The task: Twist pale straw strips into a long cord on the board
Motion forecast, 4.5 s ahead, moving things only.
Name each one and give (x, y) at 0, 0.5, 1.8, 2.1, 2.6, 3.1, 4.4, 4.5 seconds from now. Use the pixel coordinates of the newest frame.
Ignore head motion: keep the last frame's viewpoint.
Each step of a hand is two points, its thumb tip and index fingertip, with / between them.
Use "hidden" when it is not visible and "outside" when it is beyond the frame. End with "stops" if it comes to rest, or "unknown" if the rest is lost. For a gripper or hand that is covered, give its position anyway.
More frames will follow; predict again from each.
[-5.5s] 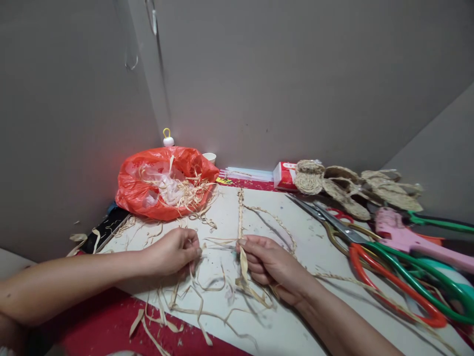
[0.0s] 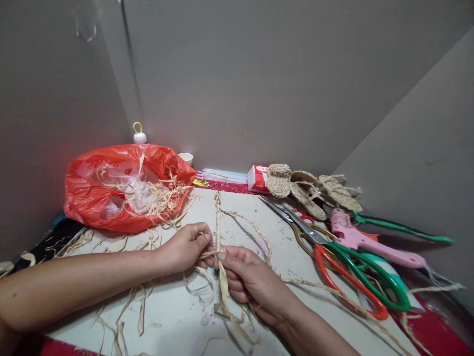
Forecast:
left hand: (218, 234)/(211, 243) (221, 242)/(212, 259) (227, 256)/(218, 264) (227, 250)/(219, 265) (227, 251)/(217, 261) (227, 254)/(223, 269) (223, 263)/(225, 270) (224, 267)/(227, 265)
right hand: (215, 253)/(223, 267) (214, 255)/(225, 272) (211, 270)/(220, 298) (224, 274)/(219, 280) (235, 315)/(239, 320) (222, 253)/(227, 276) (220, 254)/(236, 275) (219, 255)/(236, 276)

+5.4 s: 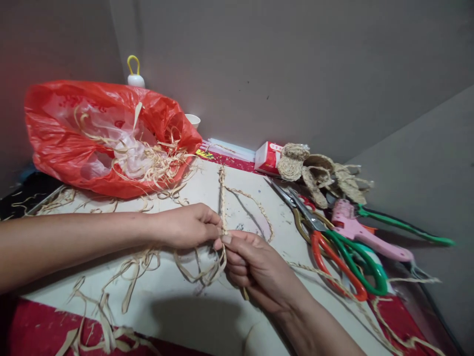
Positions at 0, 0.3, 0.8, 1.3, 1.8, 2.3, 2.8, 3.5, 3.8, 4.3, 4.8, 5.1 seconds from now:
left hand: (230, 237)/(218, 249) (222, 236)/(222, 255) (225, 241)/(218, 250) (225, 243)/(220, 255) (226, 243)/(209, 247) (232, 242)/(226, 253) (232, 240)/(219, 253) (216, 247)/(214, 263) (221, 254)/(225, 265) (220, 252)/(220, 257) (221, 238)/(214, 255) (204, 223)/(193, 234)
right hand: (222, 234)/(220, 250) (221, 238)/(221, 253) (220, 243)/(222, 261) (223, 247)/(224, 270) (218, 258)/(219, 273) (199, 328)/(202, 350) (220, 234)/(219, 255) (218, 235)/(220, 257) (216, 238)/(233, 264) (217, 238)/(223, 255) (217, 242)/(217, 256) (218, 242)/(218, 258)

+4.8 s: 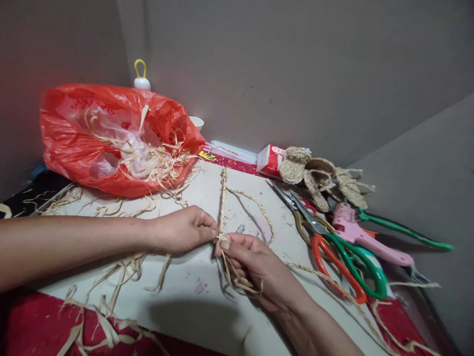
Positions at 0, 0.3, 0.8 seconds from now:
left hand: (223, 237)/(216, 254) (207, 222)/(196, 233) (154, 177)/(134, 185)

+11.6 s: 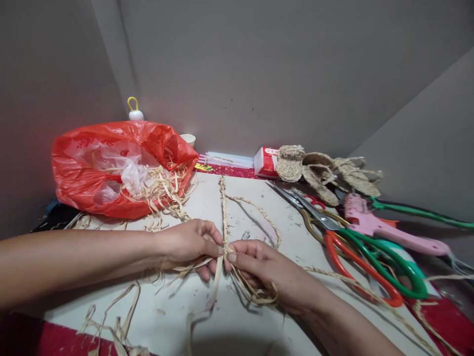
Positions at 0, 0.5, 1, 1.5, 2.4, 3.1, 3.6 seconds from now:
pale straw strip: (216, 277) (218, 272) (222, 272) (228, 271) (228, 274) hidden hidden
left hand: (235, 255)/(223, 247) (234, 255)/(221, 250) (231, 252)/(221, 244) (228, 259)/(221, 252) (226, 255)/(220, 259) (231, 252)/(221, 255) (233, 253)/(228, 268)
right hand: (223, 254)/(229, 270) (223, 249)/(230, 270) (217, 255)/(221, 271) (220, 259)/(233, 273) (223, 260)/(235, 276) (218, 268)/(227, 289) (233, 276)/(225, 271)

